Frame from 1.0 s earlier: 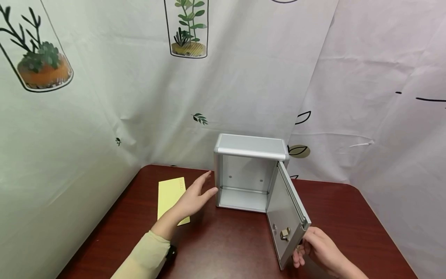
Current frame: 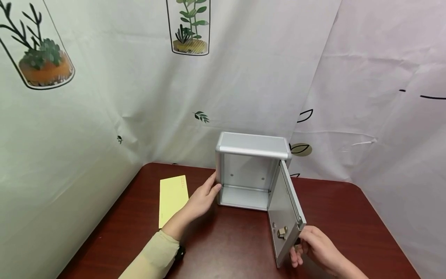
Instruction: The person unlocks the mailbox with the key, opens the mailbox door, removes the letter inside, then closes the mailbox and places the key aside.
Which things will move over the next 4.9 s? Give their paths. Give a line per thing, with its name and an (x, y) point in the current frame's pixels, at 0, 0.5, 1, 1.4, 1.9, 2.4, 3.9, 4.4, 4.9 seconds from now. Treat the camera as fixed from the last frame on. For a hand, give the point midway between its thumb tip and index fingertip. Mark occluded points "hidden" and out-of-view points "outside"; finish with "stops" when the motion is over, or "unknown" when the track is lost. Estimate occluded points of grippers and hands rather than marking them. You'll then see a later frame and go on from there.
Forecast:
silver mailbox door with red characters: (285, 214) (275, 213) (267, 208) (262, 203) (257, 197) (254, 192) (253, 184) stops
key with black head: (298, 240) (281, 237) (265, 234) (253, 227) (244, 217) (236, 207) (232, 190) stops
right hand: (291, 244) (277, 242) (261, 238) (248, 231) (237, 221) (230, 210) (225, 193) stops

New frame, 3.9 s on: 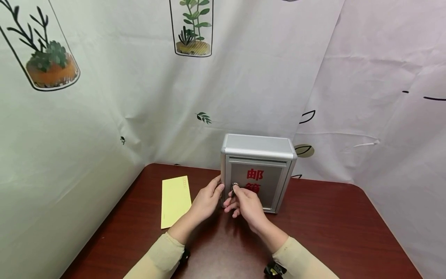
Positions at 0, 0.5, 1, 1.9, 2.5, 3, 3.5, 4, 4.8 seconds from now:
key with black head: (234, 191) (234, 191) (234, 190) (236, 189) (237, 190) (236, 195) (238, 201) (241, 218) (242, 234)
right hand: (227, 193) (227, 193) (227, 194) (229, 197) (231, 196) (231, 201) (233, 207) (236, 222) (241, 236)

